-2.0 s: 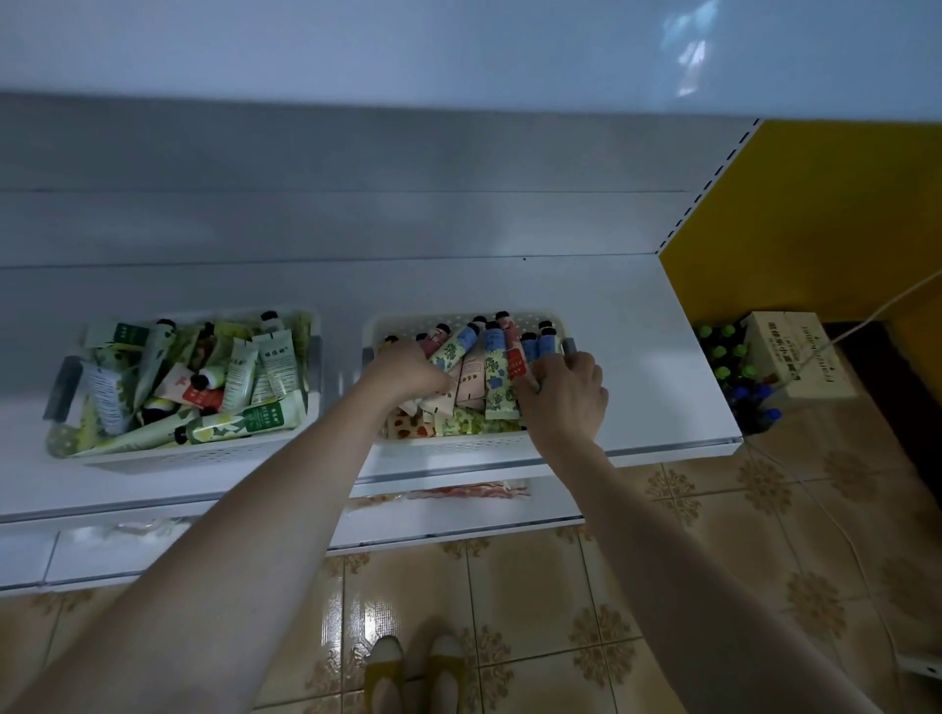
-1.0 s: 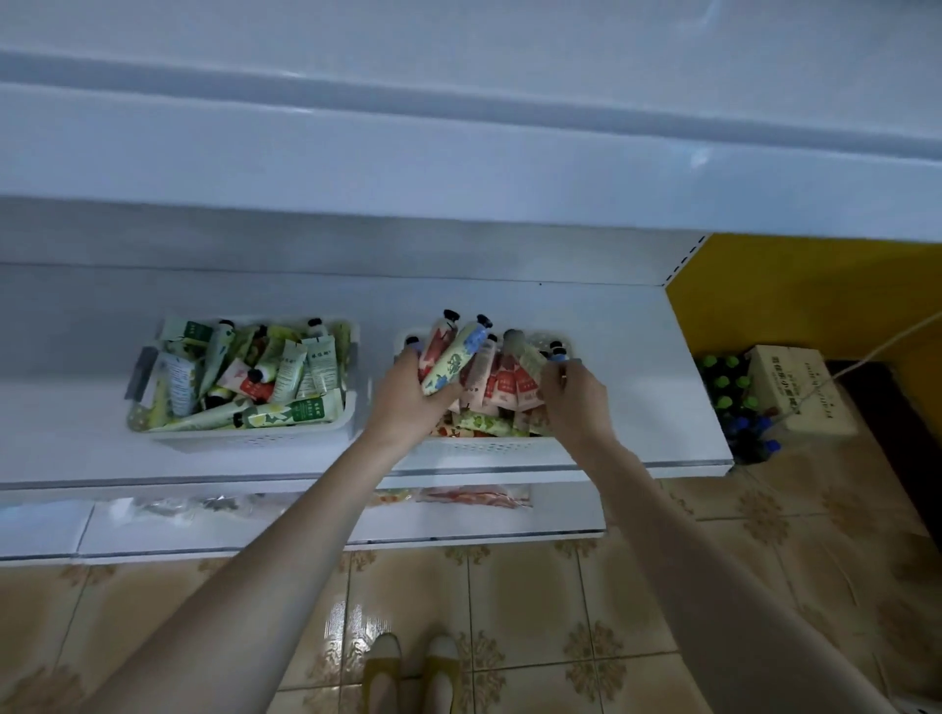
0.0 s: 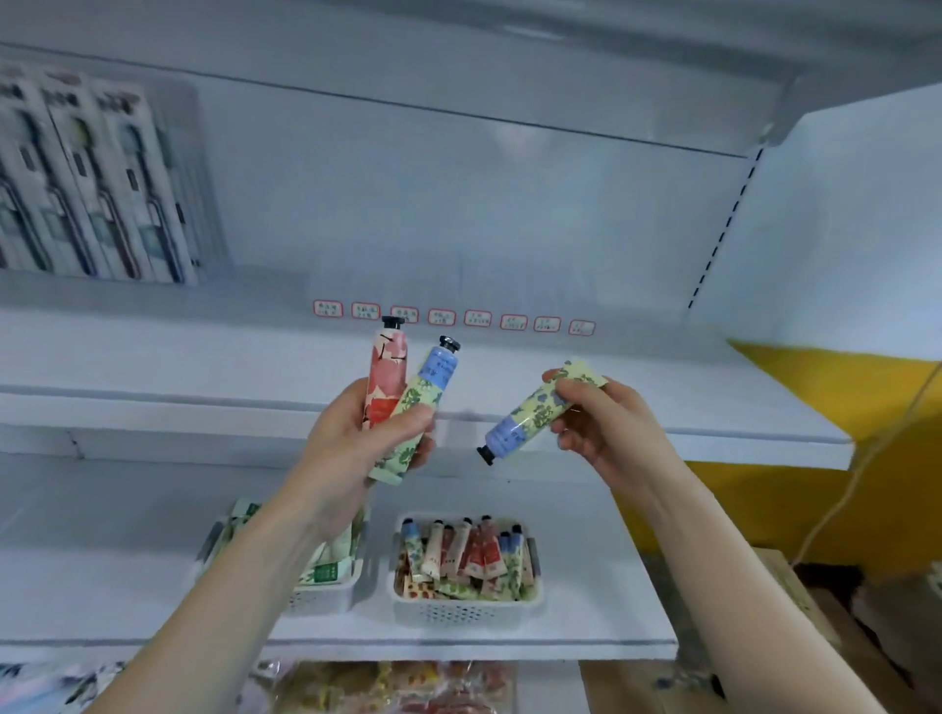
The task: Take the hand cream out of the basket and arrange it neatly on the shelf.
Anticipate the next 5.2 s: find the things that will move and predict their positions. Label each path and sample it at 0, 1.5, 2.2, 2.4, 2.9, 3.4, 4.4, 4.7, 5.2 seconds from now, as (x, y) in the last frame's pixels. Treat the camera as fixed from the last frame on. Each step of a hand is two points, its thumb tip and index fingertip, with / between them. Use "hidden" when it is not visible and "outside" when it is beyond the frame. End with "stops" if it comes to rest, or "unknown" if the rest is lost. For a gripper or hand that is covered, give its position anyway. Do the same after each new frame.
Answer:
green and blue floral hand cream tube: (539, 411) (552, 281) (538, 245) (517, 240) (493, 237) (483, 209) (476, 223) stops
green and blue floral hand cream tube: (415, 409) (397, 292) (425, 285) (420, 291) (399, 290) (417, 270) (429, 266) stops
pink and red hand cream tube: (386, 386) (377, 270) (403, 262) (397, 267) (376, 266) (393, 246) (408, 244) stops
left hand: (432, 417)/(426, 392) (419, 294)/(410, 286) (441, 278)/(431, 276) (435, 283)/(427, 276) (418, 283)/(406, 276) (428, 263)/(422, 260) (444, 259)/(435, 260) stops
right hand: (552, 386)/(541, 384) (568, 267)/(565, 266) (551, 230)/(541, 232) (527, 230)/(518, 229) (498, 225)/(497, 227) (487, 202)/(488, 203) (472, 230)/(477, 216) stops

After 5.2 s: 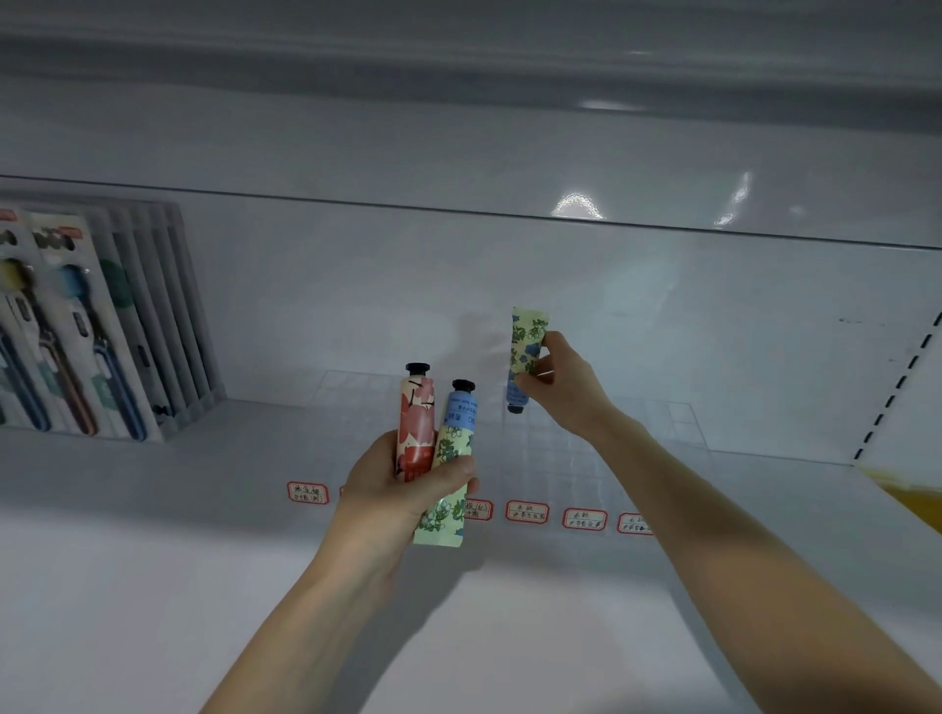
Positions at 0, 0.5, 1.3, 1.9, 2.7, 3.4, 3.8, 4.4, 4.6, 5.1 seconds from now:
green and blue floral hand cream tube: (450, 462) (456, 457) (455, 451) (497, 422) (590, 321) (552, 360) (551, 361) (564, 350) (553, 360) (551, 361)
pink and red hand cream tube: (417, 433) (420, 429) (420, 424) (401, 424) (455, 423) (441, 422) (441, 425) (445, 426) stops
left hand: (471, 461)/(458, 444) (478, 451)/(467, 435) (480, 444)/(470, 428) (467, 456)/(453, 428) (464, 391)/(475, 429) (448, 391)/(462, 422) (450, 394)/(463, 424) (453, 394)/(464, 426) (450, 395)/(461, 424) (459, 395)/(469, 428)
right hand: (521, 372)/(527, 346) (520, 371)/(521, 345) (523, 362)/(542, 339) (548, 398)/(550, 400) (566, 349)/(582, 331) (541, 380)/(548, 369) (541, 366)/(555, 368) (551, 359)/(567, 370) (544, 368)/(561, 377) (539, 375)/(552, 376)

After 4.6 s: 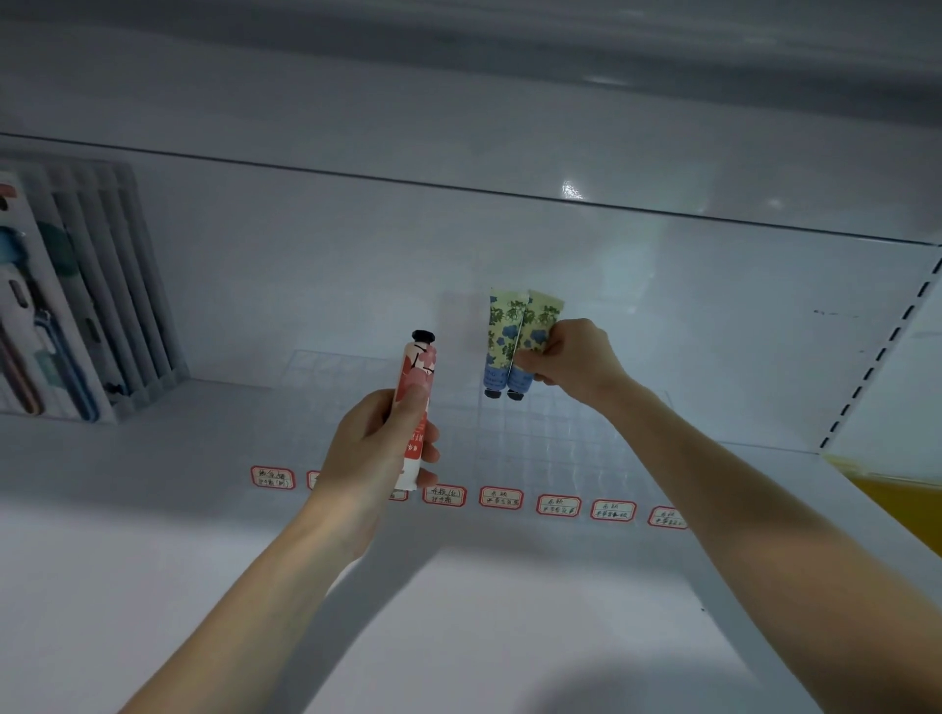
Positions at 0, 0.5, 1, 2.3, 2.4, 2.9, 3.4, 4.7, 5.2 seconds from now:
pink and red hand cream tube: (415, 409) (421, 411) (432, 408) (485, 445) (473, 416) (329, 326) (304, 325) (317, 302) (348, 337)
left hand: (423, 378)/(434, 409) (432, 378)/(443, 412) (443, 380)/(457, 409) (462, 413)/(458, 396) (431, 425)/(423, 402) (238, 481)/(228, 433) (228, 503)/(225, 463) (234, 507)/(231, 477) (244, 534)/(247, 484)
right hand: (523, 353)/(539, 362) (518, 360)/(530, 361) (514, 357)/(534, 350) (482, 452)/(474, 439) (471, 427)/(466, 412) (327, 337)/(333, 333) (292, 335)/(303, 330) (310, 312)/(315, 304) (344, 352)/(349, 348)

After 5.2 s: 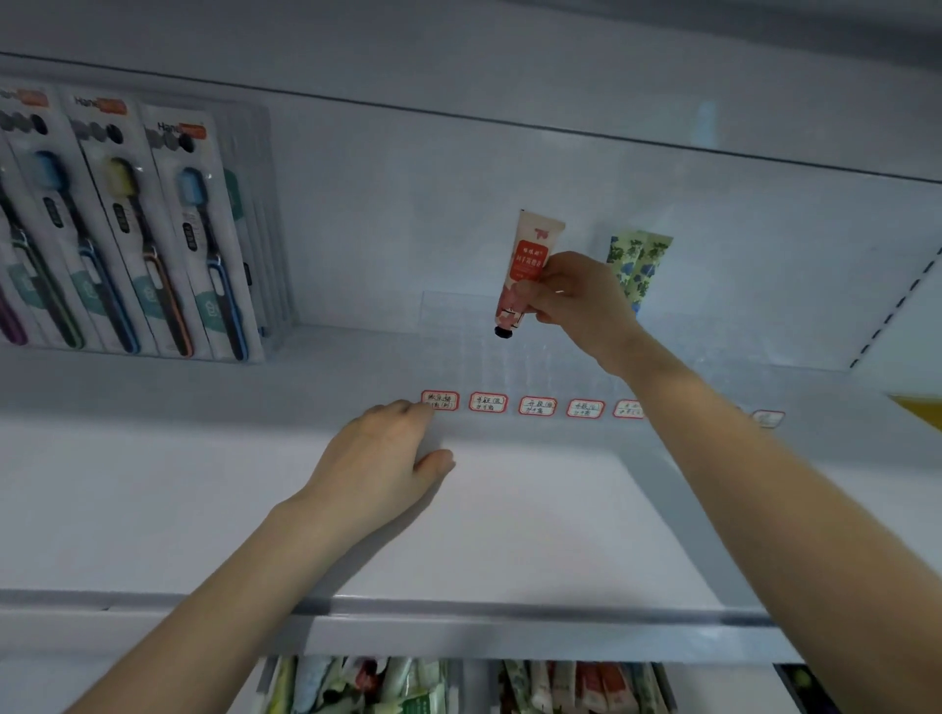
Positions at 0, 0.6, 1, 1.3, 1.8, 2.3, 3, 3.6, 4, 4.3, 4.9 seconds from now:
pink and red hand cream tube: (524, 272) (779, 326) (852, 319) (843, 316) (823, 307) (788, 284) (766, 286) (766, 290) (766, 293) (755, 295) (765, 295)
left hand: (460, 441)/(436, 404) (700, 478)/(658, 438) (791, 479)/(736, 444) (802, 471)/(750, 439) (796, 472)/(747, 445) (811, 482)/(731, 460) (822, 482)/(735, 458) (800, 477)/(734, 458) (799, 477)/(732, 461) (827, 481)/(735, 456) (825, 481)/(734, 458)
right hand: (519, 286)/(525, 282) (766, 340)/(772, 328) (835, 333)/(846, 326) (825, 328)/(843, 325) (812, 317)/(820, 313) (775, 296)/(785, 290) (763, 291)/(761, 290) (763, 296)/(759, 291) (758, 298)/(759, 294) (750, 302)/(750, 293) (757, 308)/(754, 298)

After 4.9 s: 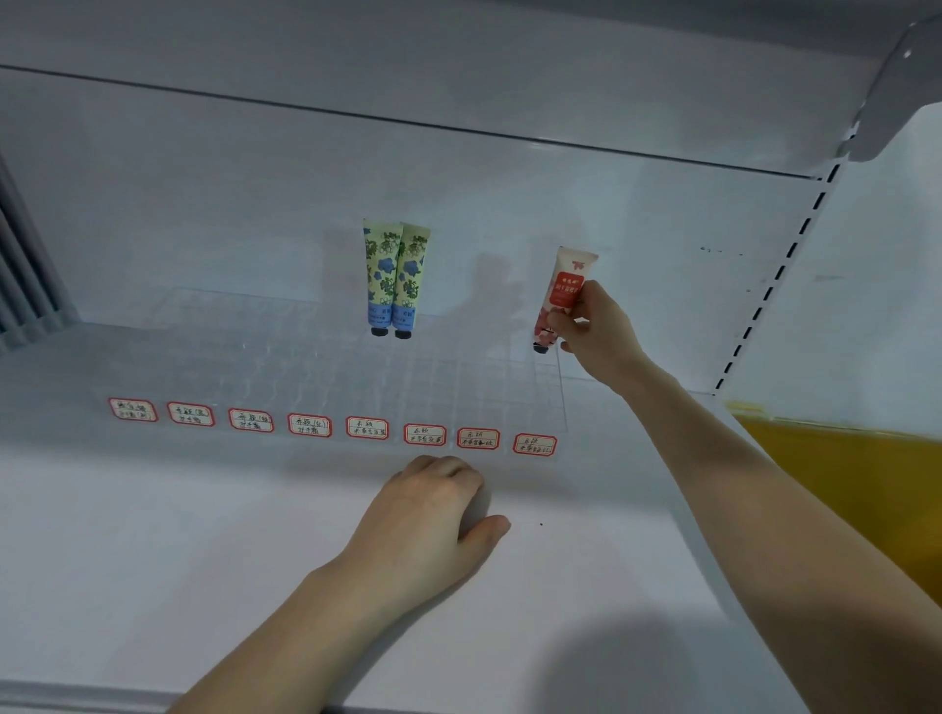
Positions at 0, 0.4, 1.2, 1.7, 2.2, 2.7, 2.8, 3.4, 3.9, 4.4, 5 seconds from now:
left hand: (507, 525)/(479, 489) (508, 522)/(477, 493) (505, 524)/(481, 488) (507, 524)/(480, 489) (504, 522)/(468, 519) outside outside outside outside outside/(366, 705) outside
right hand: (554, 313)/(556, 303) (559, 310)/(560, 301) (543, 318)/(544, 315) (538, 317)/(548, 308) (564, 334)/(560, 338) (472, 456)/(477, 447) (446, 528)/(451, 511) outside outside outside outside

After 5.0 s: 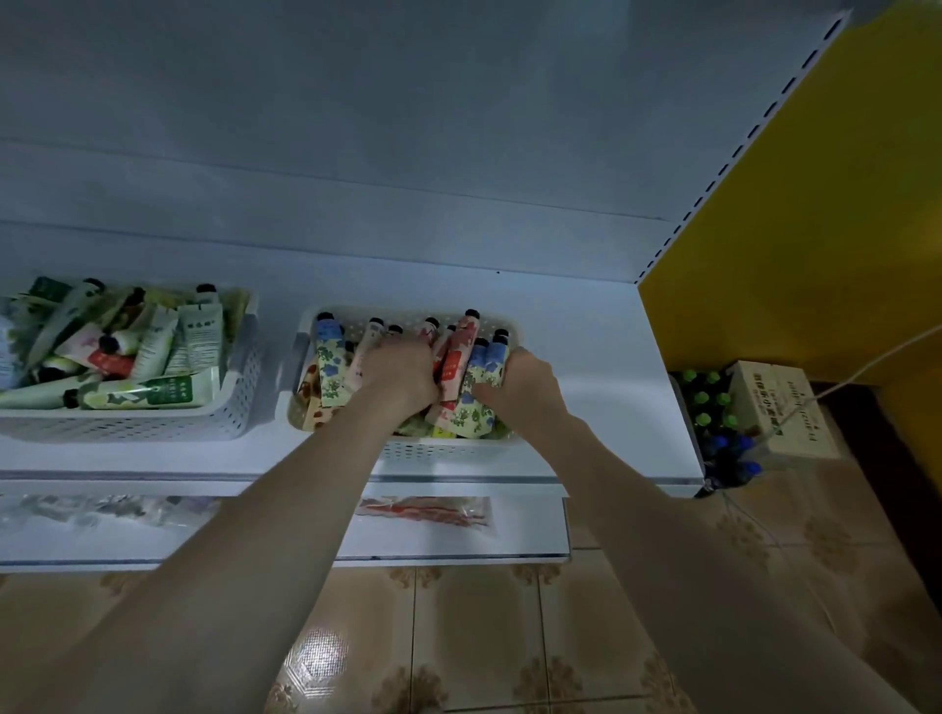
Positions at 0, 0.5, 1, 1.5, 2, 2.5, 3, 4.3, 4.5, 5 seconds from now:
green and blue floral hand cream tube: (490, 377) (486, 337) (337, 468) hidden hidden hidden hidden hidden hidden hidden
pair of pink hand cream tubes: (417, 339) (391, 343) outside hidden hidden hidden hidden hidden hidden hidden
left hand: (431, 385)/(418, 364) (408, 393)/(391, 361) (108, 378)/outside unknown
right hand: (474, 387)/(500, 376) (485, 353)/(483, 332) (417, 430)/(440, 365) unknown

